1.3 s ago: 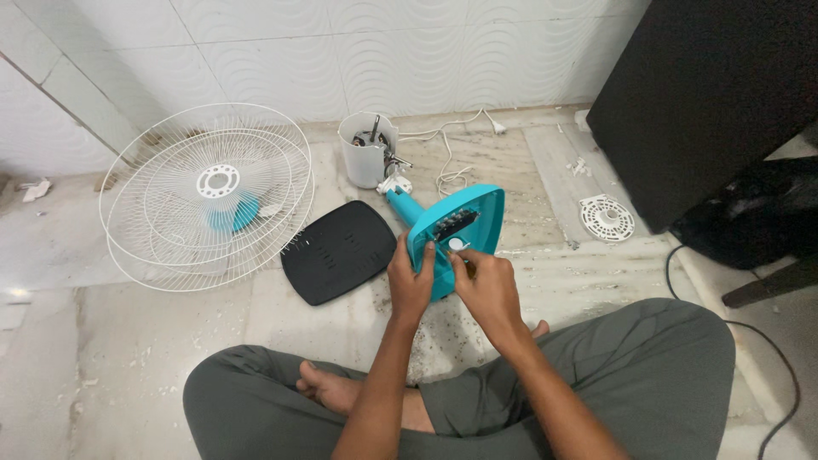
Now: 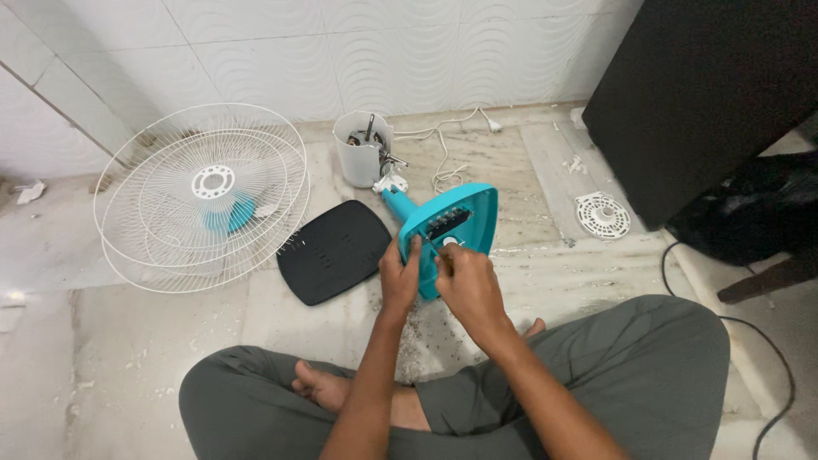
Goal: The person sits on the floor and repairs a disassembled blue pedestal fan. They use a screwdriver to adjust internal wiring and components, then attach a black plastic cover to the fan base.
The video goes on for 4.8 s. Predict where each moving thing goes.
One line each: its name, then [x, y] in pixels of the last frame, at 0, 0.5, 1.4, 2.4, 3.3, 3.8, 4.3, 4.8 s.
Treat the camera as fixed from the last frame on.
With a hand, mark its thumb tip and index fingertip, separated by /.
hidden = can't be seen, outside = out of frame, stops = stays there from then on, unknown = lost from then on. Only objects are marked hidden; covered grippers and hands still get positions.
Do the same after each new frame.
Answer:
teal fan base with stem and motor: [447, 235] [449, 236] [458, 235] [453, 220] [472, 234] stops
yellow screwdriver: [438, 253] [447, 260] [538, 258] stops
left hand: [416, 237]/[415, 229] [410, 236]/[410, 233] [423, 283]/[414, 279] [418, 271]/[421, 271] [430, 286]/[430, 285] [430, 289]/[432, 286] [431, 288]/[431, 283] [436, 286]/[429, 277]
right hand: [438, 257]/[443, 260] [434, 256]/[436, 257] [542, 268]/[540, 259] [458, 270]/[469, 262] [461, 273]/[464, 265] [456, 268]/[463, 273] [462, 271]/[465, 271] [467, 273]/[473, 272]

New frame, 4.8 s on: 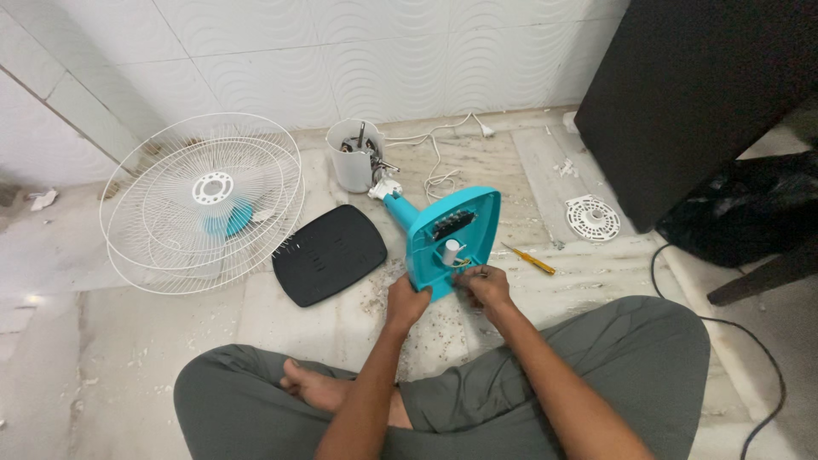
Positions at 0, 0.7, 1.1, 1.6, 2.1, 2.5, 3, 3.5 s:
teal fan base with stem and motor: [451, 238] [441, 235] [454, 240] [416, 242] stops
yellow screwdriver: [530, 259] [530, 259] [509, 262] [513, 255] [514, 256] [516, 256] [512, 254] hidden
black plastic base cover: [330, 254] [330, 254] [330, 254] [330, 254] [329, 249] [353, 235] [335, 198] [483, 228]
left hand: [427, 289]/[421, 280] [437, 292]/[419, 274] [430, 286]/[417, 277] [358, 274]/[331, 273] [329, 281]/[316, 298] [361, 266]/[366, 263] [400, 252]/[396, 240] [459, 302]/[467, 290]
right hand: [458, 276]/[464, 275] [564, 256]/[575, 256] [500, 275]/[504, 270] [502, 277]/[503, 273] [508, 277]/[510, 274] [509, 278]/[511, 275] [508, 276]/[508, 272] [512, 264]/[515, 250]

